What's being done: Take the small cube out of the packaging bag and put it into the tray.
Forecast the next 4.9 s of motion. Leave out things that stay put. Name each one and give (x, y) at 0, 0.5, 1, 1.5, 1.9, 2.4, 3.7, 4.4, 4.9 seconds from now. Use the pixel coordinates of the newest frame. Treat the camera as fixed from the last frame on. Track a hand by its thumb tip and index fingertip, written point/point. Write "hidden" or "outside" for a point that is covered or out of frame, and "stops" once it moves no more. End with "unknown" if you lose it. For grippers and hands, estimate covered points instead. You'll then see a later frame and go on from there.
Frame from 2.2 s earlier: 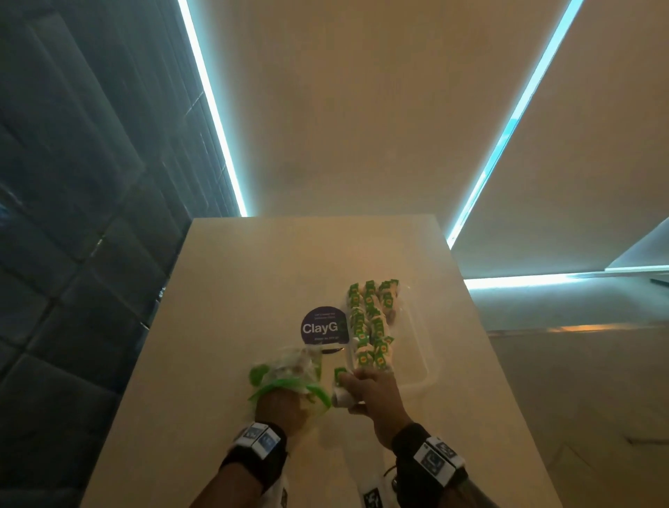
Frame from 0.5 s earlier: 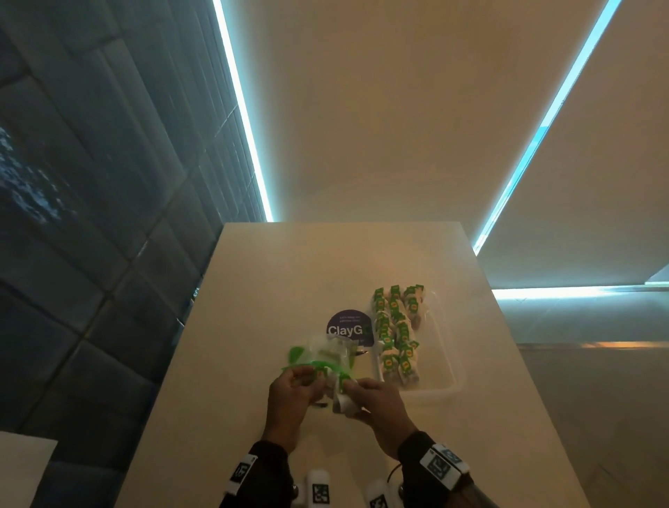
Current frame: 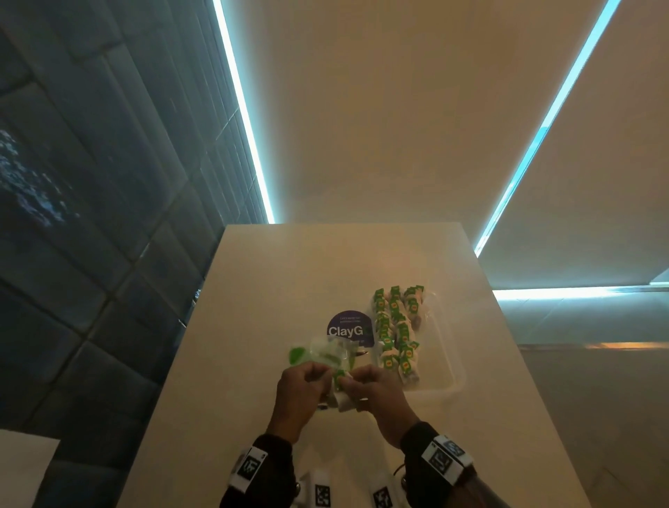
bunch of small cubes in green and white wrappers: (339, 390) (346, 376) (346, 371) (367, 373) (376, 371) (360, 376) (348, 374) (345, 371) (347, 368)
left hand: (332, 373)/(334, 371) (344, 377)/(349, 384) (343, 368)/(350, 373) (335, 376)/(336, 374) (337, 387)/(332, 383) (328, 379)/(329, 379) (334, 372)/(334, 359) (332, 364)/(340, 362) (354, 369)/(353, 364)
right hand: (342, 381)/(345, 380) (348, 370)/(343, 376) (352, 365)/(342, 372) (371, 369)/(366, 372) (376, 366)/(373, 371) (360, 371)/(354, 375) (354, 366)/(345, 370) (352, 364)/(347, 365) (356, 361)/(351, 364)

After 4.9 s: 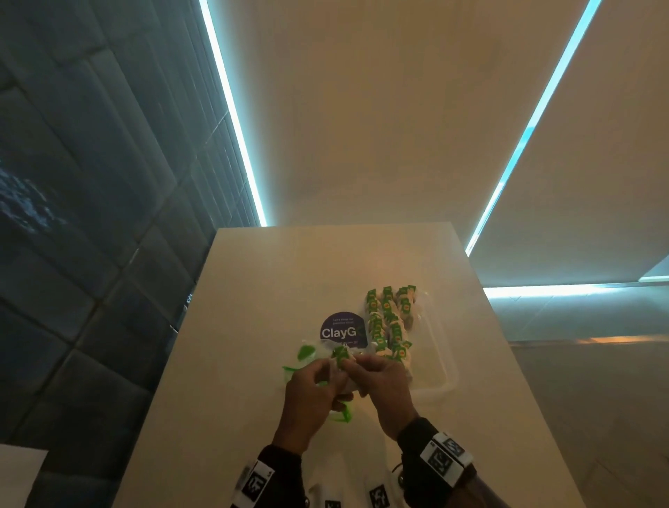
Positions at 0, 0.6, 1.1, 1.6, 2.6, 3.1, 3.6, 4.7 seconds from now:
bunch of small cubes in green and white wrappers: (340, 369) (343, 367) (349, 361) (352, 350) (416, 321) stops
left hand: (346, 369)/(346, 365) (344, 369)/(349, 366) (351, 366)/(353, 367) (342, 349)/(351, 345) (313, 403)/(322, 395) (317, 410)/(324, 400) (310, 418)/(317, 408) (344, 413)/(342, 416)
right hand: (349, 362)/(344, 365) (347, 360)/(341, 337) (354, 351)/(352, 335) (355, 350)/(347, 357) (412, 321)/(417, 322) (400, 323)/(415, 328) (403, 331)/(416, 330) (348, 393)/(337, 386)

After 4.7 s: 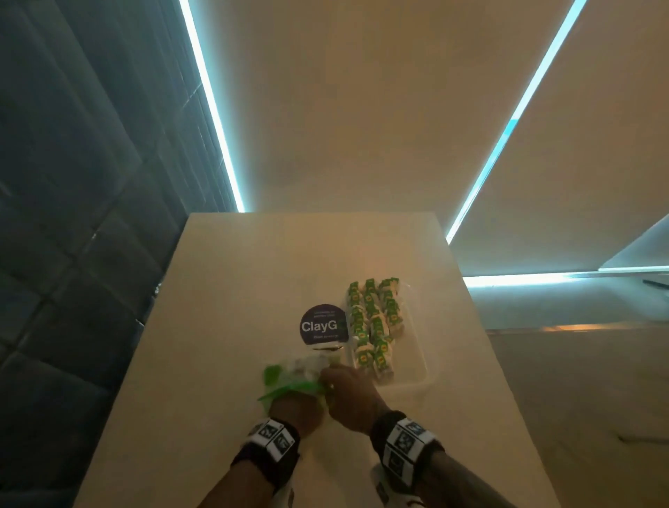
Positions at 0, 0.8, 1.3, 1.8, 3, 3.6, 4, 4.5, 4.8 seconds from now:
clear zip bag with green fruit print: (296, 377) (297, 368) (304, 355) stops
bunch of small cubes in green and white wrappers: hidden (310, 401) (310, 399) (317, 390) (313, 388) (323, 382) (336, 381) (323, 402) (328, 393)
left hand: (324, 410)/(321, 413) (316, 393)/(316, 384) (312, 389)/(313, 385) (308, 395)/(299, 372) (299, 370)/(296, 359) (306, 381)/(312, 379) (314, 380)/(320, 372) (320, 382)/(318, 375) (320, 387)/(327, 383)
right hand: (329, 391)/(317, 384) (322, 388)/(324, 376) (317, 381)/(318, 388) (326, 374)/(329, 383) (314, 374)/(312, 379) (329, 371)/(325, 384) (334, 371)/(334, 385) (324, 392)/(325, 400) (328, 382)/(327, 395)

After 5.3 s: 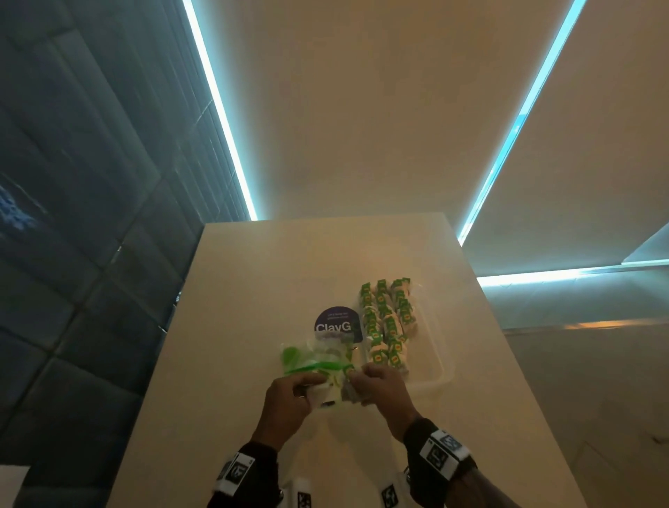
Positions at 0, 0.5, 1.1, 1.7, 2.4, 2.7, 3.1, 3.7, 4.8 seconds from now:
bunch of small cubes in green and white wrappers: (348, 385) (340, 379) (341, 377) (342, 366) (390, 354) (423, 330) (411, 334) stops
left hand: (305, 407)/(328, 383) (320, 375)/(323, 379) (332, 374)/(342, 382) (344, 365)/(349, 371) (342, 380)/(341, 379) (331, 392)/(334, 388) (329, 389)/(333, 383) (331, 387)/(332, 379) (325, 376)/(328, 364)
right hand: (349, 373)/(352, 387) (344, 374)/(342, 384) (345, 367)/(342, 380) (349, 362)/(335, 376) (391, 342)/(391, 347) (424, 333)/(424, 338) (406, 339)/(414, 342) (404, 338)/(418, 342) (406, 330)/(418, 322)

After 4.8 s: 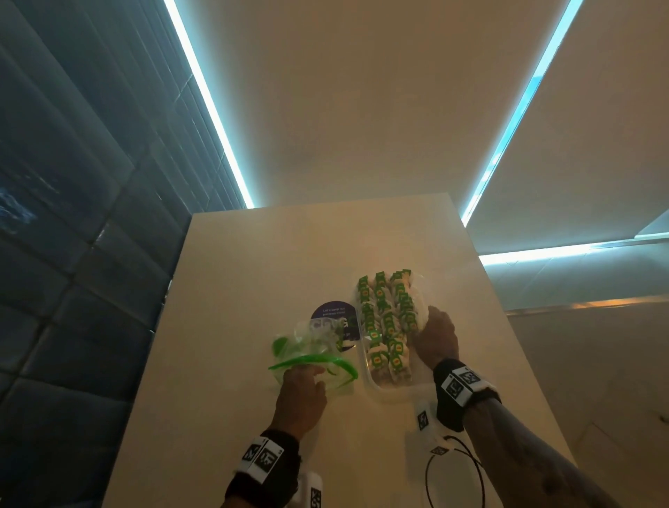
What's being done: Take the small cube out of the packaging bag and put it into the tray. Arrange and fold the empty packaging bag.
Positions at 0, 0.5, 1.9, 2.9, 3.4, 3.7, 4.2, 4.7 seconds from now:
clear zip bag with green fruit print: (311, 352) (311, 358) (289, 373) (295, 357) (303, 365) (307, 368) (295, 365) (307, 347)
small cube in green and white wrapper: hidden hidden (326, 394) (343, 403) (432, 342) (425, 338) (415, 345) (415, 345)
left hand: (321, 380)/(324, 367) (330, 387)/(326, 363) (327, 388)/(323, 386) (320, 387)/(322, 377) (324, 422)/(318, 401) (337, 420)/(316, 402) (293, 389)/(293, 393) (276, 392)/(285, 401)
right hand: (407, 328)/(420, 318) (346, 369)/(342, 372) (327, 385)/(334, 381) (344, 392)/(345, 395) (436, 336)/(435, 337) (424, 338)/(422, 337) (416, 328)/(417, 322) (347, 345)/(354, 349)

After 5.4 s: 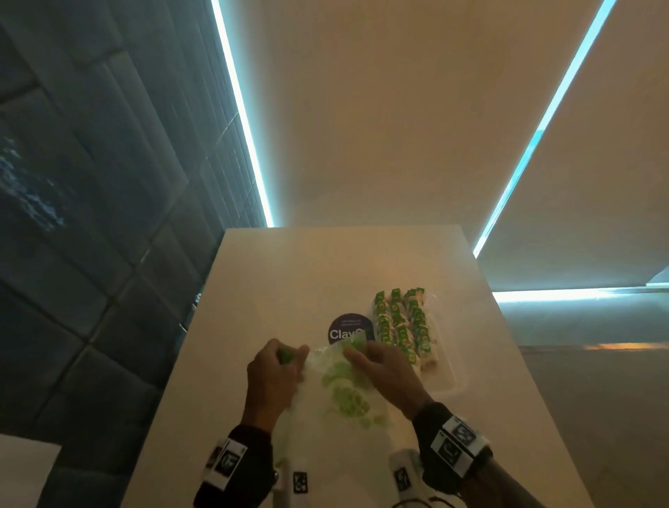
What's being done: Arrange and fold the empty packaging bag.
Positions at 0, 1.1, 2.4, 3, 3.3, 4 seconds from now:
clear zip bag with green fruit print: (334, 398) (323, 372) (340, 371) (362, 396) (366, 411) (373, 399)
left hand: (306, 346)/(293, 363) (266, 346)/(275, 372) (300, 353)/(310, 340) (334, 415)/(323, 375) (331, 428)/(320, 375) (338, 399)/(351, 382)
right hand: (346, 350)/(354, 365) (369, 336)/(364, 351) (370, 356)/(357, 348) (381, 346)/(368, 328) (396, 390)/(383, 358) (388, 405)/(374, 376)

